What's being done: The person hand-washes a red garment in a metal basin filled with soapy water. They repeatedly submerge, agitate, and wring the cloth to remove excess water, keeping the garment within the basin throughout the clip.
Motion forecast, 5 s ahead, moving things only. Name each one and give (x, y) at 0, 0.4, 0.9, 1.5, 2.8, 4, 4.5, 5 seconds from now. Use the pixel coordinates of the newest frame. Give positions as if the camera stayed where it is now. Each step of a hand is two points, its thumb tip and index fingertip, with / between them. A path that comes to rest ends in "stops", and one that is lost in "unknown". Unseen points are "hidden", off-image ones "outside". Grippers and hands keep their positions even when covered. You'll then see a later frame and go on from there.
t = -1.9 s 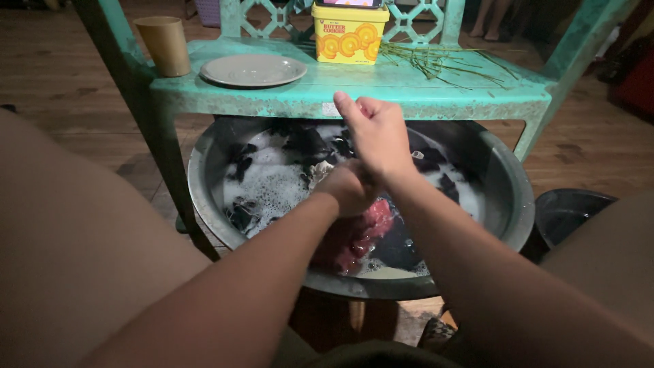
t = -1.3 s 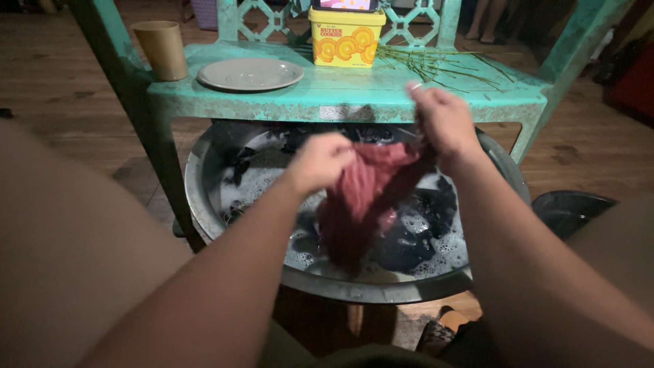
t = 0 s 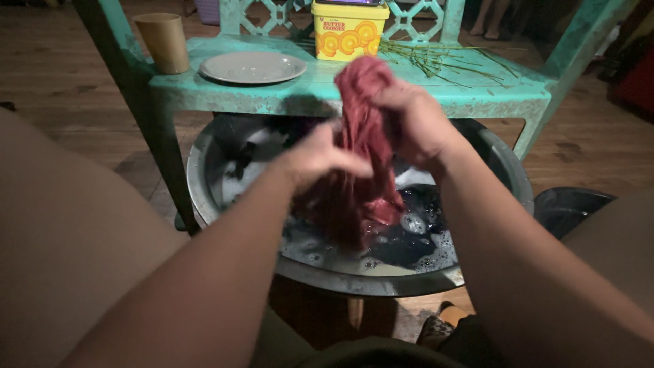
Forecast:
red garment: (360, 164) (369, 173) (362, 223) (377, 201) (374, 174) (369, 207) (360, 199) (368, 190)
left hand: (362, 164)/(367, 135) (385, 187)/(379, 158) (397, 189)/(402, 170) (373, 172)/(371, 169) (368, 174)/(368, 142) (365, 189)/(369, 182) (353, 164)/(360, 133) (378, 178)/(378, 165)
right hand: (378, 94)/(362, 79) (398, 96)/(388, 79) (350, 96)/(357, 117) (437, 78)/(428, 90) (400, 99)/(388, 88) (416, 108)/(412, 114) (362, 151)/(356, 145) (378, 95)/(378, 82)

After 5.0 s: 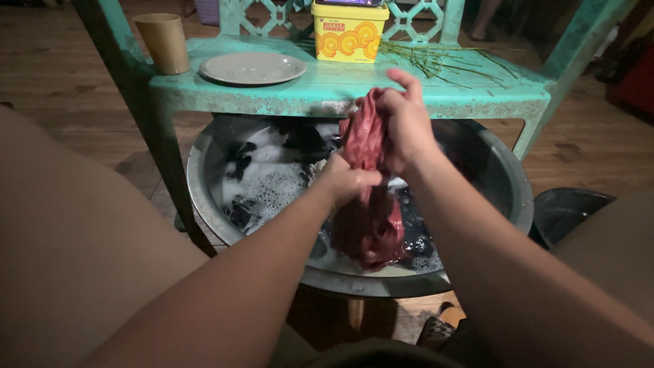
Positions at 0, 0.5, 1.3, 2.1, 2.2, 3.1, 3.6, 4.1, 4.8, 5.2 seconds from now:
red garment: (368, 189) (362, 216) (365, 192) (362, 237) (361, 238) (349, 194) (367, 183) (354, 224) (382, 197) (364, 182)
left hand: (378, 178)/(379, 165) (387, 184)/(391, 173) (360, 153)/(365, 125) (389, 203)/(388, 182) (385, 200)/(380, 184) (349, 127)/(351, 120) (378, 176)/(380, 162) (384, 181)/(390, 155) (354, 174)/(360, 164) (349, 153)/(351, 145)
right hand: (378, 95)/(379, 82) (389, 86)/(385, 108) (364, 127)/(358, 120) (339, 107)/(347, 136) (360, 104)/(359, 126) (356, 158)/(349, 144) (408, 76)/(394, 77) (335, 90)/(349, 115) (443, 74)/(440, 85) (424, 85)/(423, 97)

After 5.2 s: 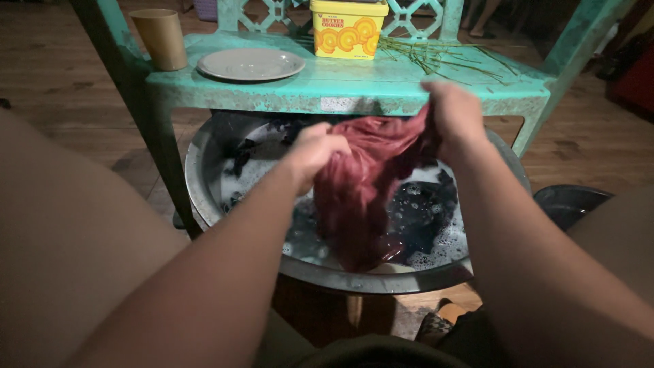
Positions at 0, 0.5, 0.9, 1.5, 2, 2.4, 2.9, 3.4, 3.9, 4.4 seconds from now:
red garment: (363, 179) (363, 179) (370, 167) (359, 226) (376, 199) (360, 193) (371, 174) (362, 199) (372, 201) (360, 179)
left hand: (348, 150)/(350, 141) (346, 130)/(359, 99) (381, 194)/(388, 161) (376, 183)/(373, 172) (366, 191)/(362, 178) (347, 149)/(355, 131) (368, 183)/(369, 142) (386, 186)/(377, 143) (392, 188)/(398, 173) (345, 134)/(352, 107)
right hand: (423, 80)/(422, 92) (362, 144)/(362, 131) (384, 87)/(382, 74) (319, 106)/(338, 127) (429, 72)/(428, 88) (363, 165)/(351, 150) (385, 102)/(373, 87) (363, 96)/(361, 112) (395, 86)/(390, 107) (371, 131)/(362, 104)

